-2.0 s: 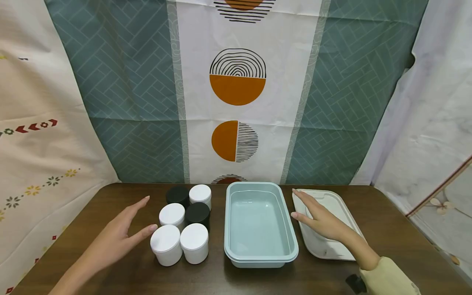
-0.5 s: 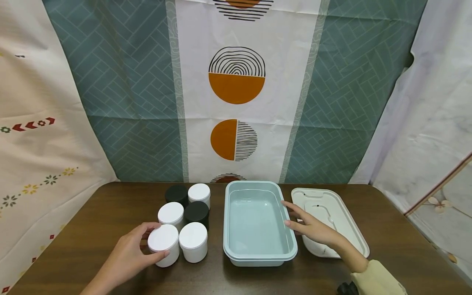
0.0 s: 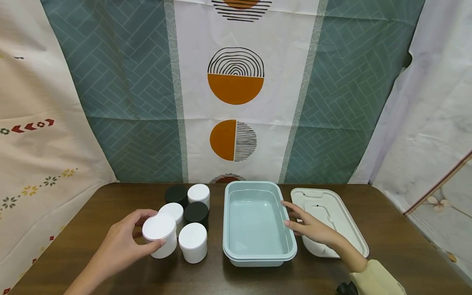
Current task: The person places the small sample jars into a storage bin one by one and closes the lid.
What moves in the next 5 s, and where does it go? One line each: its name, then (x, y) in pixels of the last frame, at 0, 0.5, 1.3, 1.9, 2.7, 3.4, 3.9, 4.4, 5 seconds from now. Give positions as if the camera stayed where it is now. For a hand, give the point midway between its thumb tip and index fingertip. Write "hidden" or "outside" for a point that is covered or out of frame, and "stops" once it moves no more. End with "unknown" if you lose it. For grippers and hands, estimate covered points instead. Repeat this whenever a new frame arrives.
small white jar: (160, 234) (180, 214) (244, 213) (263, 226) (273, 238) stops
left hand: (159, 230) (178, 211) (242, 210) (262, 224) (272, 235) (271, 239) (254, 227) (211, 223) (190, 234)
right hand: (281, 213) (281, 213) (279, 210) (277, 205) stops

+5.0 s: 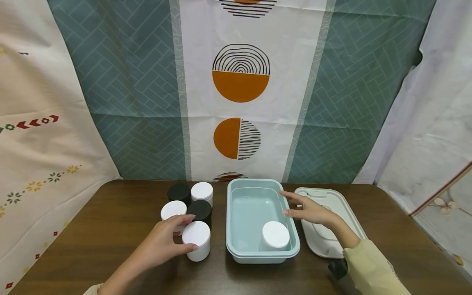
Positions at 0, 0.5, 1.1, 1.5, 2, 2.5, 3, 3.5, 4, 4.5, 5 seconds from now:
small white jar: (197, 239) (197, 240) (197, 234) (214, 223) (244, 216) (251, 224) (252, 229) (252, 234) (250, 238) stops
left hand: (193, 233) (196, 237) (194, 230) (212, 219) (241, 211) (249, 222) (251, 226) (250, 232) (247, 237) (230, 222) (182, 209)

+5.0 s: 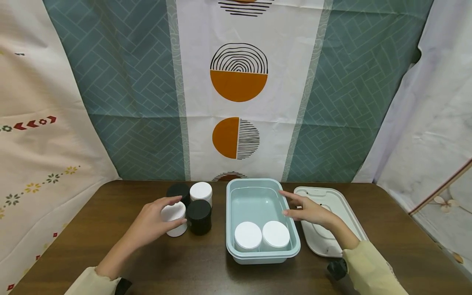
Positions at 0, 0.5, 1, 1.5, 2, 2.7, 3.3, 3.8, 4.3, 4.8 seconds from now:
small white jar: (175, 216) (173, 217) (173, 217) (168, 213) (174, 198) (231, 191) (260, 199) (264, 207) (266, 209) (271, 213)
left hand: (181, 209) (171, 211) (172, 212) (166, 207) (171, 192) (230, 187) (258, 195) (262, 202) (264, 207) (265, 209)

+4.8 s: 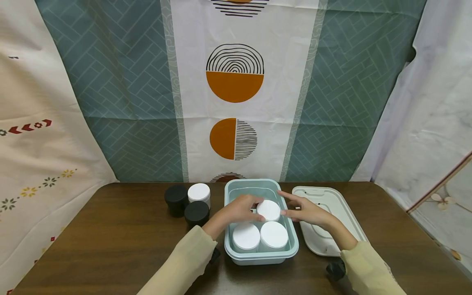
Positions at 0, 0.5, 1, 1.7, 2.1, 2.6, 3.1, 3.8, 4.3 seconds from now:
small black jar: (197, 215) (197, 215) (197, 215) (197, 215) (197, 215) (195, 216) (195, 216) (197, 201) (216, 194)
left hand: (263, 210) (260, 210) (238, 202) (204, 201) (193, 204) (193, 212) (194, 212) (196, 196) (215, 189)

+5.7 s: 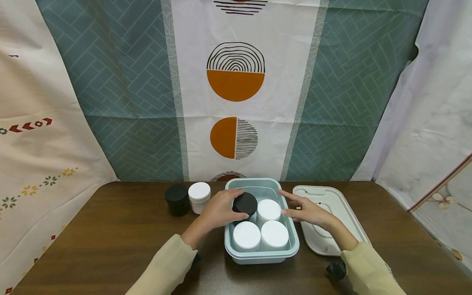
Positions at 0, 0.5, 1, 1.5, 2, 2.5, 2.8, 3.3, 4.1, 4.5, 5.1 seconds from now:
small black jar: (178, 199) (178, 199) (178, 199) (178, 199) (178, 199) (178, 199) (173, 200) (175, 199) (172, 184) (191, 175) (231, 172)
left hand: (244, 204) (242, 208) (241, 210) (238, 206) (206, 194) (176, 190) (174, 192) (173, 192) (171, 179) (189, 169) (230, 165)

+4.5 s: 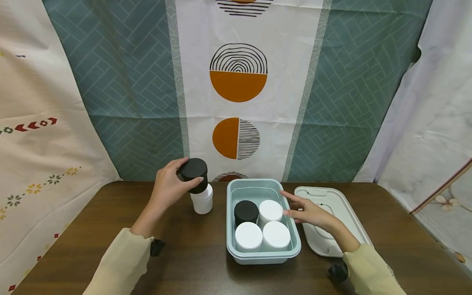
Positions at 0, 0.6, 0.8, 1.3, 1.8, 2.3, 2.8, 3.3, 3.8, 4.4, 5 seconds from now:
small black jar: (195, 174) (234, 171) (246, 174) (260, 185) (264, 192) (266, 193) stops
left hand: (192, 168) (232, 165) (244, 168) (259, 181) (263, 189) (263, 191) (259, 191) (241, 185) (215, 182) (199, 190) (200, 189)

